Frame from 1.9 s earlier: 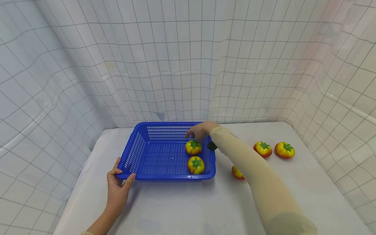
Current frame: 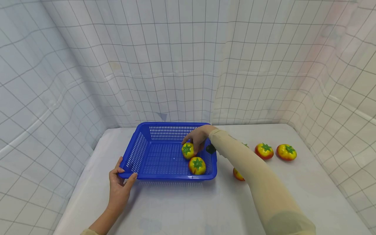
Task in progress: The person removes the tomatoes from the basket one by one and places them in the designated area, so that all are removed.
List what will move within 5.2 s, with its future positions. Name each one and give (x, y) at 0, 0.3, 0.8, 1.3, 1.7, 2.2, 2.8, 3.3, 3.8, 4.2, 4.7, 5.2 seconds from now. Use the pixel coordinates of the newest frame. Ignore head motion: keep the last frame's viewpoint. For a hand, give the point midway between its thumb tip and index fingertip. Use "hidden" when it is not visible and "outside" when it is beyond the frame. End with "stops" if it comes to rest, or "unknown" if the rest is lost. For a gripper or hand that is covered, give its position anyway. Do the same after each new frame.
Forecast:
yellow-red tomato with green stem: (189, 151) (189, 151) (189, 148) (188, 138) (191, 134) (203, 133) (221, 136) (232, 140) (248, 149) (258, 155) (267, 165) (270, 171)
right hand: (182, 150) (182, 151) (181, 147) (182, 137) (185, 134) (197, 132) (214, 134) (227, 139) (243, 148) (252, 154) (263, 162) (265, 169)

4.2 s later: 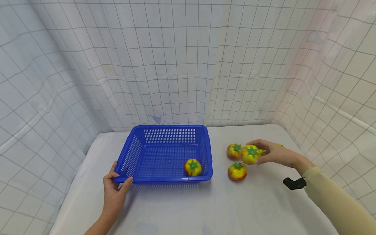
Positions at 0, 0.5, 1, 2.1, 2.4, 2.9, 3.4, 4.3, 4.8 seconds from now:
yellow-red tomato with green stem: (251, 155) (260, 163) (262, 169) (263, 172) stops
right hand: (246, 153) (256, 161) (258, 168) (259, 171) (259, 171) (260, 171) (261, 171) (266, 159) (242, 152)

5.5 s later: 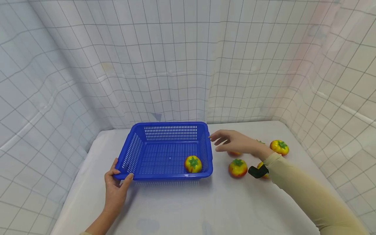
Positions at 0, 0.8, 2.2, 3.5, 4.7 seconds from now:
yellow-red tomato with green stem: (193, 164) (193, 164) (193, 164) (191, 167) (186, 152)
right hand: (207, 144) (183, 149) (185, 162) (184, 167) (180, 151)

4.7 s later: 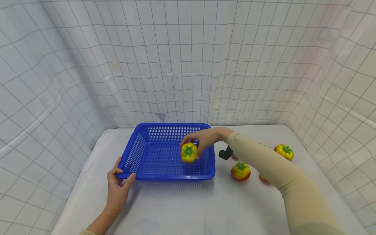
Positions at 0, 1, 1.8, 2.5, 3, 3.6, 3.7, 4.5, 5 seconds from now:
yellow-red tomato with green stem: (189, 153) (203, 141) (222, 143) (244, 147) (263, 152) (278, 157) (281, 158) (291, 165) (294, 170)
right hand: (183, 152) (196, 140) (216, 142) (239, 146) (256, 151) (272, 156) (275, 157) (286, 163) (288, 169)

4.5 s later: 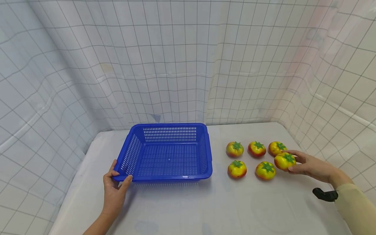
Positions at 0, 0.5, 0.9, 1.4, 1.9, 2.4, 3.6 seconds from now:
yellow-red tomato with green stem: (285, 161) (287, 166) stops
right hand: (281, 160) (282, 165) (283, 167) (283, 168) (283, 168) (284, 168) (275, 153)

